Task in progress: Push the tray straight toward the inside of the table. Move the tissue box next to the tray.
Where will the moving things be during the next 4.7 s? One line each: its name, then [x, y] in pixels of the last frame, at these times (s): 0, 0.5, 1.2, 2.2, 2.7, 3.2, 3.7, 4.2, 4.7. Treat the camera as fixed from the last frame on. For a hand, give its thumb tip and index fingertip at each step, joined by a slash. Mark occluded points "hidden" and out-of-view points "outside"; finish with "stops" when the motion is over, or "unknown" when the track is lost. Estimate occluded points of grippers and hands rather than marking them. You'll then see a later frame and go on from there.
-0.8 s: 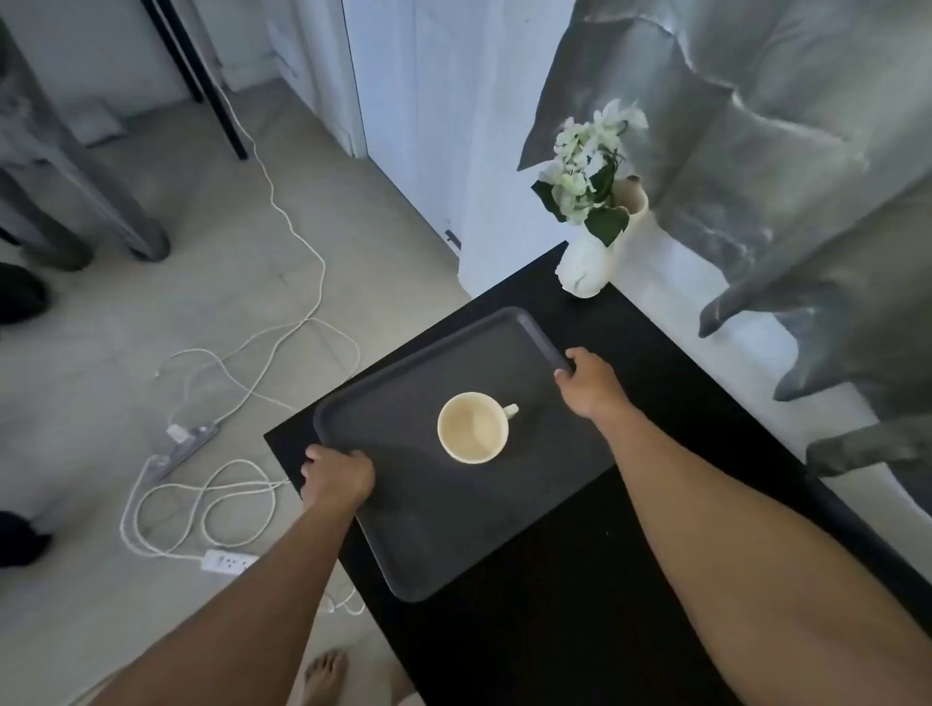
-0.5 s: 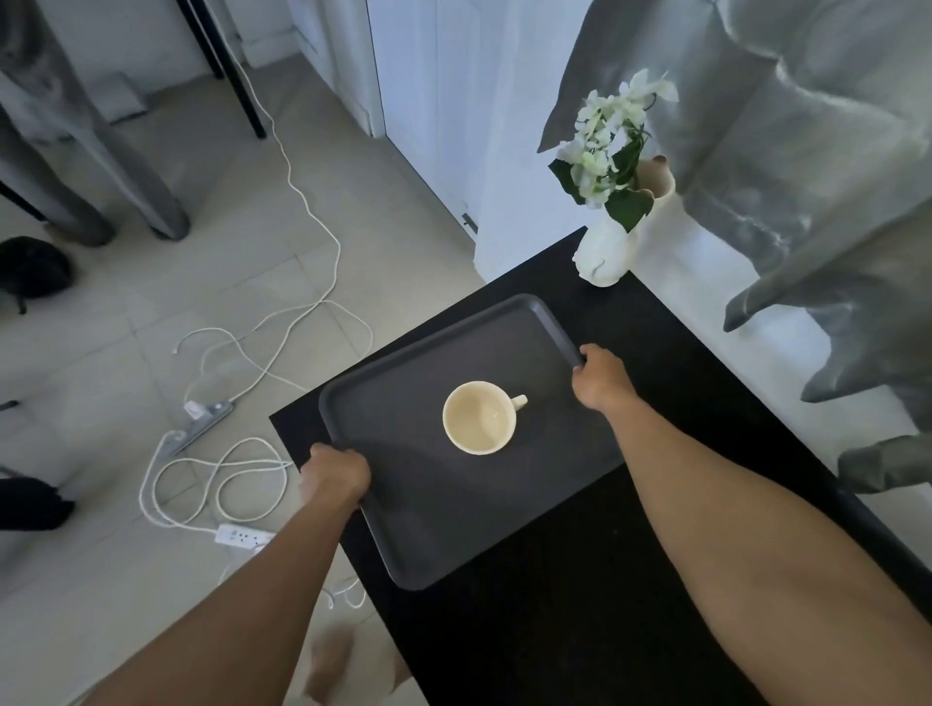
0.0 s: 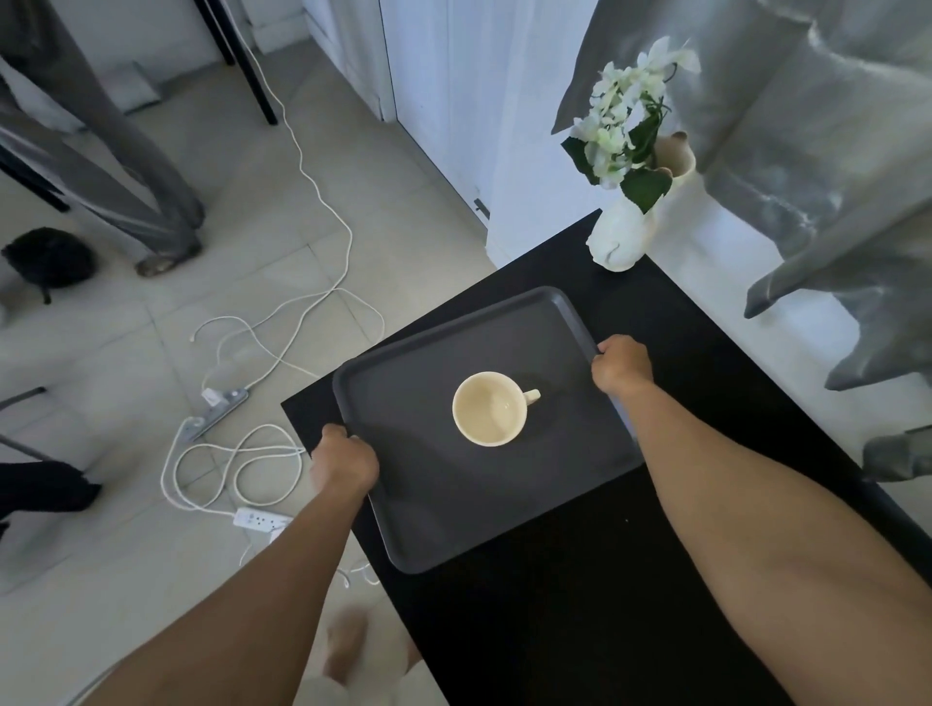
dark gray tray: [485, 426] [511, 424] [595, 438] [660, 450] [675, 431] [676, 419] [678, 417] [686, 418] [686, 418]
cream mug: [489, 409] [513, 405] [611, 424] [676, 439] [690, 422] [691, 409] stops
left hand: [348, 440]/[343, 436] [368, 401]/[367, 396] [484, 334]/[487, 325] [593, 326]/[595, 324] [613, 313]/[613, 310] [615, 304]/[617, 301] [621, 304]/[616, 292] [733, 332]/[717, 341] outside/[911, 510]
right hand: [605, 362]/[602, 357] [647, 389]/[642, 382] [750, 505]/[740, 512] [798, 565]/[783, 569] [809, 542]/[790, 545] [806, 531]/[792, 532] [803, 529]/[786, 537] [867, 560]/[841, 559] outside

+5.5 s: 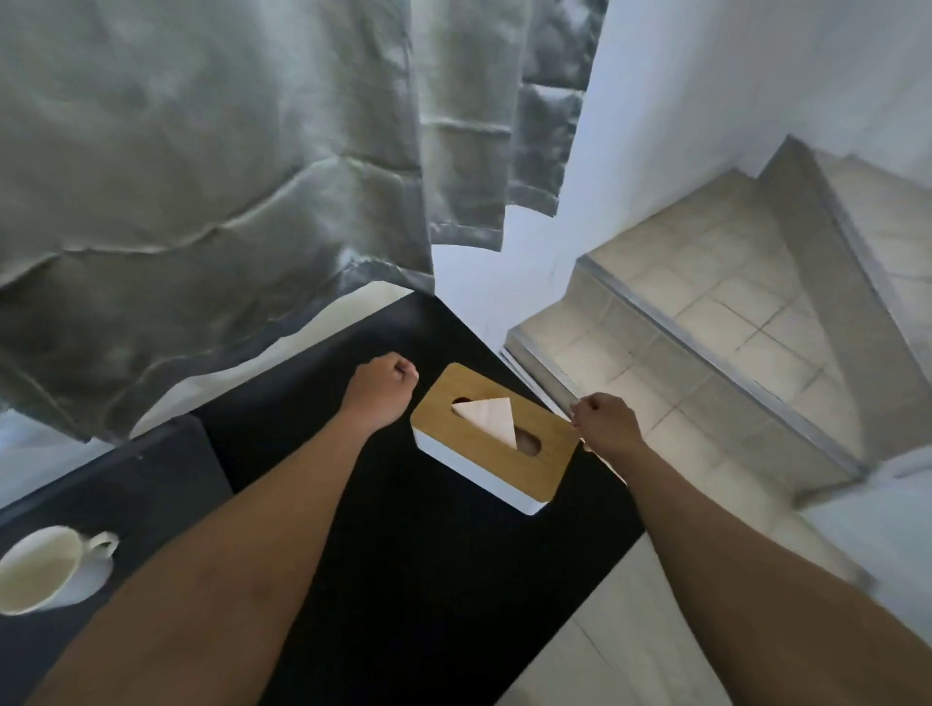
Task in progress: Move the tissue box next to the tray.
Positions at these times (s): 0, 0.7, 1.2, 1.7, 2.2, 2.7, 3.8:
tissue box with wooden lid: [492, 437] [459, 437] [453, 433] [375, 431] [301, 428] [263, 384] [257, 363]
left hand: [411, 369]/[413, 372] [407, 379]/[396, 388] [395, 390]/[388, 401] [288, 427]/[277, 430] [197, 447]/[193, 455] [153, 400]/[160, 405] [152, 381]/[157, 399]
right hand: [577, 400]/[572, 412] [536, 431]/[531, 451] [535, 409]/[518, 428] [425, 386]/[439, 398] [334, 369]/[348, 379] [286, 324]/[300, 336] [287, 306]/[308, 314]

